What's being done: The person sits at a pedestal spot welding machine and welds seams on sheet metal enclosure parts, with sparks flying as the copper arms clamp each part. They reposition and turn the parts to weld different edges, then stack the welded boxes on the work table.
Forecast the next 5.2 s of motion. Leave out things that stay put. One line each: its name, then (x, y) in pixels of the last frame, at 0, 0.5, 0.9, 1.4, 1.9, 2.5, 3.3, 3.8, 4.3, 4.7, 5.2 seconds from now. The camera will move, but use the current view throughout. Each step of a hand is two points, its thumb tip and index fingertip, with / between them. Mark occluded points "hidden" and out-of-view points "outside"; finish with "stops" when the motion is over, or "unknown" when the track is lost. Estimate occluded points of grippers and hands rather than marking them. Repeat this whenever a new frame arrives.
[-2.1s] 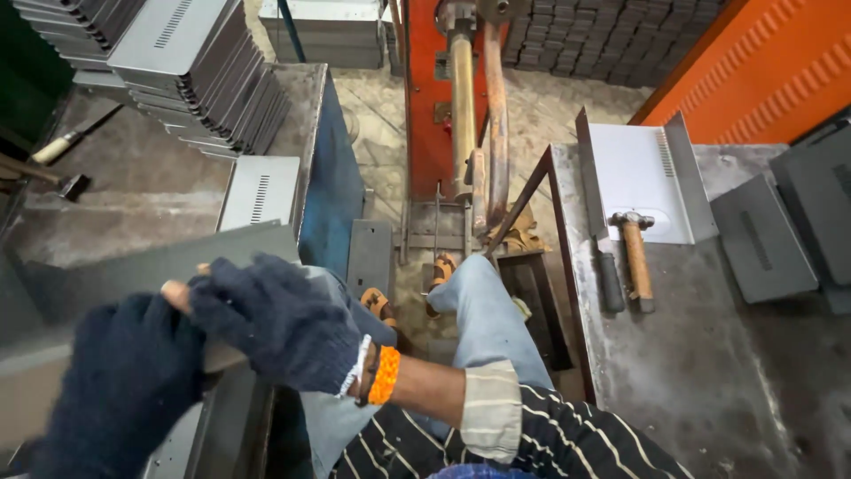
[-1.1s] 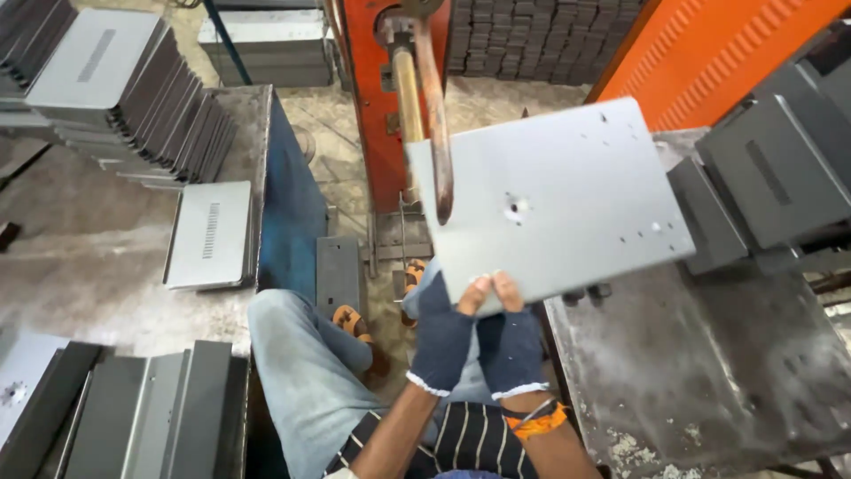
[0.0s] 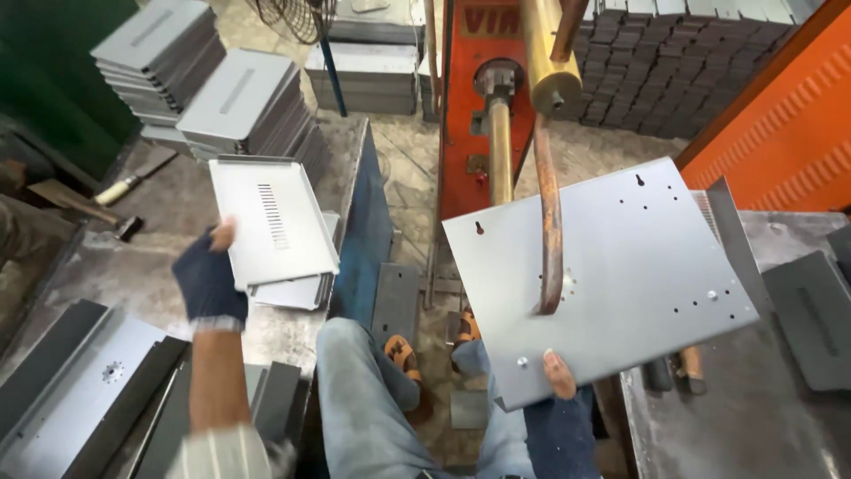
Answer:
grey sheet metal enclosure body: (596, 277) (590, 284) (584, 284) (582, 282) (598, 226) (607, 225) (580, 259) (594, 247) (596, 230) (603, 228) (597, 216)
vented metal end panel: (273, 220) (422, 347) (462, 343) (477, 329) (515, 269) (525, 263) (544, 377) (609, 373) (606, 351) (618, 347) (640, 342)
left hand: (250, 232)/(247, 227) (409, 335)/(433, 358) (436, 316)/(466, 331) (466, 344)/(458, 309) (526, 340)/(470, 258) (535, 340)/(479, 245) (450, 298)/(433, 259) (491, 308)/(501, 285) (493, 306)/(491, 277) (497, 302)/(500, 277) (509, 314)/(518, 283)
right hand: (531, 427)/(538, 396) (536, 401)/(548, 365) (536, 396)/(545, 365) (532, 398)/(550, 363) (563, 287)/(559, 282) (574, 289)/(563, 280) (612, 342)/(605, 324) (666, 301)/(657, 294) (669, 296)/(655, 288) (671, 284)/(644, 277) (680, 261)/(642, 254)

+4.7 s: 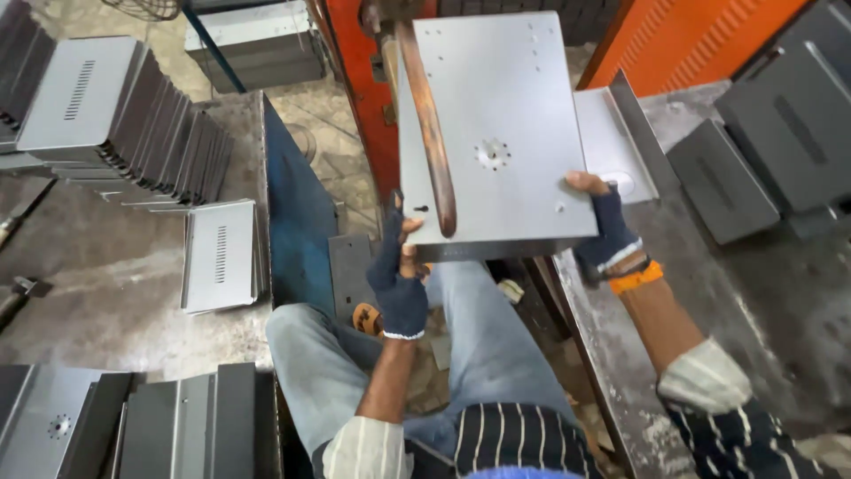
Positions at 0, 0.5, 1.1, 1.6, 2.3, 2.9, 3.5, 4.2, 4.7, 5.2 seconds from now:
grey sheet metal enclosure body: (495, 140) (485, 129) (486, 145) (452, 156) (408, 155) (488, 161) (525, 197) (550, 195) (539, 185) (541, 181)
vented metal end panel: (495, 249) (510, 237) (518, 246) (464, 265) (409, 267) (476, 266) (425, 254) (439, 260) (428, 247) (431, 250)
left hand: (408, 242)/(408, 216) (425, 249)/(423, 217) (434, 264)/(423, 233) (378, 269)/(371, 244) (323, 274)/(332, 260) (407, 252)/(372, 239) (433, 243)/(409, 194) (448, 261)/(421, 209) (436, 236)/(411, 194) (369, 228)/(416, 194)
right hand: (570, 177)/(549, 177) (573, 152)/(543, 156) (570, 158)/(545, 161) (538, 183)/(528, 179) (482, 192)/(467, 183) (554, 210)/(518, 198) (458, 179)/(485, 196) (475, 202)/(494, 200) (467, 185)/(483, 184) (471, 206)/(493, 211)

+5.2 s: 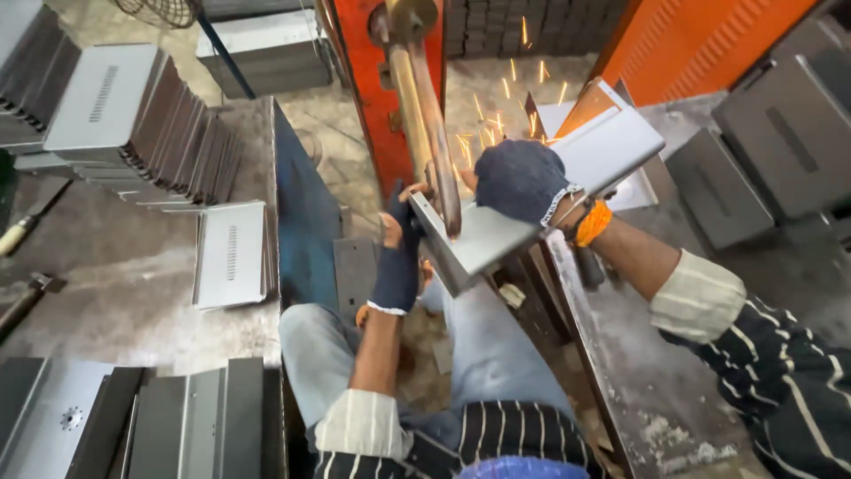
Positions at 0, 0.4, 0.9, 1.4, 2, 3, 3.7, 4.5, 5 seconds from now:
grey sheet metal enclosure body: (543, 184) (450, 313) (341, 239) (332, 226) (328, 222) (338, 209) (345, 202) (472, 367) (797, 356)
vented metal end panel: (436, 246) (437, 302) (468, 249) (455, 241) (457, 246) (464, 236) (471, 225) (620, 372) (682, 386)
left hand: (378, 221)/(424, 194) (363, 285)/(385, 280) (424, 202)/(399, 219) (406, 190)/(388, 207) (403, 190)/(384, 208) (404, 187)/(392, 194) (411, 181)/(402, 178) (582, 321)/(545, 345) (729, 418)/(741, 389)
right hand: (476, 205)/(497, 211) (529, 252)/(529, 264) (478, 266)/(482, 205) (457, 257)/(460, 202) (456, 259)/(468, 196) (461, 232)/(470, 182) (473, 213)/(470, 189) (654, 288)/(617, 302) (765, 317)/(785, 357)

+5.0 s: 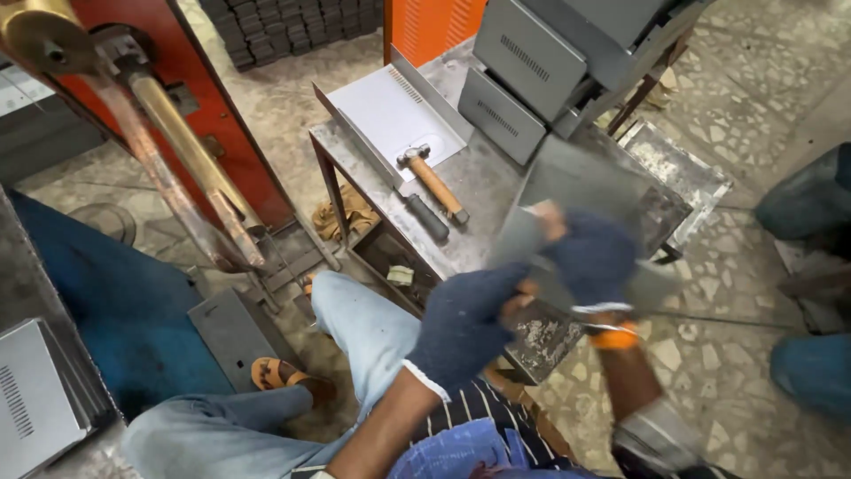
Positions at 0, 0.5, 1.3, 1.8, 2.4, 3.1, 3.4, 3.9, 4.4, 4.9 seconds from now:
grey sheet metal enclosure body: (578, 226) (576, 216) (547, 221) stops
vented metal end panel: (532, 286) (503, 266) (495, 280) stops
grey sheet metal enclosure body: hidden hidden outside outside (340, 209) (232, 223) (262, 214) (260, 229) (253, 217) (244, 145)
vented metal end panel: (27, 403) (27, 403) (27, 403) (27, 403) (27, 403) (34, 349) (131, 370) (229, 343) (193, 317) (168, 233)
left hand: (535, 306)/(535, 278) (409, 266)/(410, 265) outside (212, 471)/(219, 459) (339, 314)/(339, 295) (83, 354)/(58, 354) (172, 370)/(178, 354) (189, 350)/(246, 336) (226, 346)/(217, 317) (283, 295)/(184, 247)
right hand: (546, 207)/(572, 231) (482, 233)/(501, 208) outside outside/(6, 426) (368, 288)/(358, 280) (314, 332)/(296, 306) (333, 327)/(315, 303) (340, 326)/(316, 307) (331, 311)/(318, 293) (294, 224)/(288, 218)

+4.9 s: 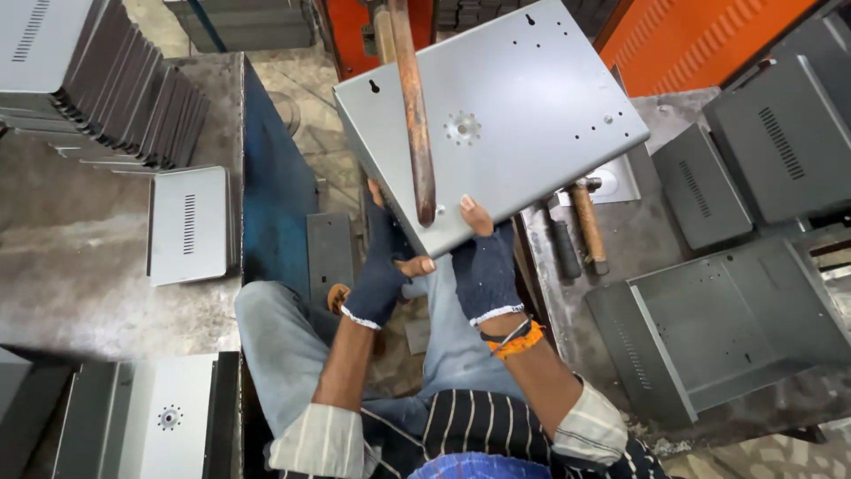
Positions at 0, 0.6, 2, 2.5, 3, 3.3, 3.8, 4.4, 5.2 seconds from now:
grey sheet metal enclosure body: (489, 126) (494, 116) (484, 145) (478, 133) (482, 123) (496, 121) (486, 116) (471, 125) (390, 126)
vented metal end panel: (368, 166) (374, 162) (470, 256) (465, 241) (467, 238) (484, 236) (499, 228) (473, 236) (395, 245)
left hand: (434, 268)/(368, 182) (437, 254)/(375, 172) (384, 229)/(399, 200) (381, 223)/(394, 198) (368, 219)/(391, 204) (385, 214)/(408, 199) (434, 236)/(411, 203) (397, 240)/(364, 194) (322, 247)/(300, 218)
right hand: (471, 209)/(463, 198) (471, 209)/(465, 193) (559, 192)/(546, 187) (555, 175)/(533, 169) (560, 179)/(543, 171) (568, 173)/(541, 164) (570, 152)/(540, 150) (549, 163)/(519, 162) (472, 173)/(457, 158)

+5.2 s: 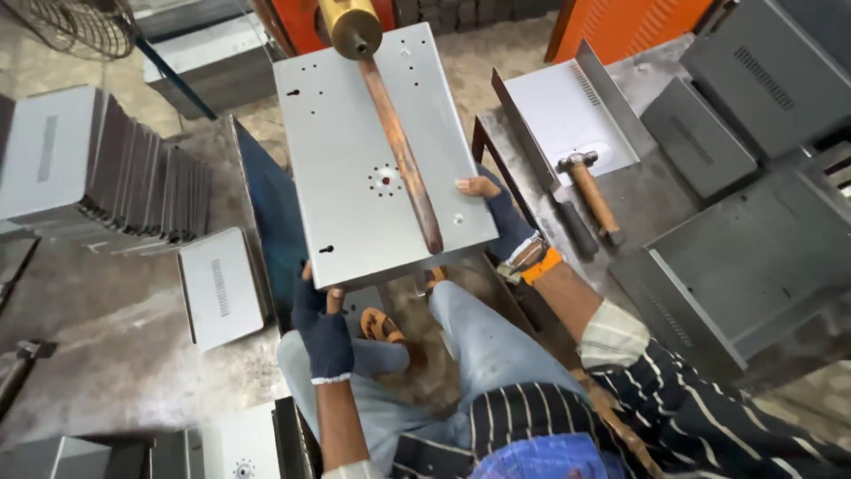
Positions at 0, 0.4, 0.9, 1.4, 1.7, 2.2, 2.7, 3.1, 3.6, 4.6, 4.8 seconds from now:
grey sheet metal enclosure body: (383, 160) (372, 156) (471, 149) (448, 192) (447, 196) (448, 222) (440, 216) (446, 222) (448, 219) (449, 216) (461, 243)
vented metal end panel: (406, 270) (382, 267) (489, 258) (441, 278) (417, 291) (427, 310) (425, 309) (439, 312) (442, 307) (394, 285) (399, 276)
wooden-handled ball-peen hammer: (590, 194) (590, 194) (590, 194) (590, 194) (590, 194) (594, 202) (568, 413) (579, 377) (534, 318) (558, 175) (527, 146)
left hand: (339, 283)/(315, 260) (313, 279)/(308, 267) (418, 275)/(397, 245) (396, 253)/(379, 242) (419, 277)/(381, 255) (420, 292)/(377, 269) (418, 294)/(376, 277) (423, 295)/(374, 276) (422, 294)/(387, 282) (354, 259)/(349, 234) (354, 227)/(365, 206)
right hand: (468, 188)/(452, 176) (450, 186)/(438, 183) (557, 177)/(552, 177) (507, 208)/(485, 202) (482, 227)/(469, 227) (577, 201)/(597, 196) (538, 338)/(543, 310) (535, 341)/(549, 295) (526, 311)/(513, 268) (564, 170)/(573, 161) (532, 161)/(528, 142)

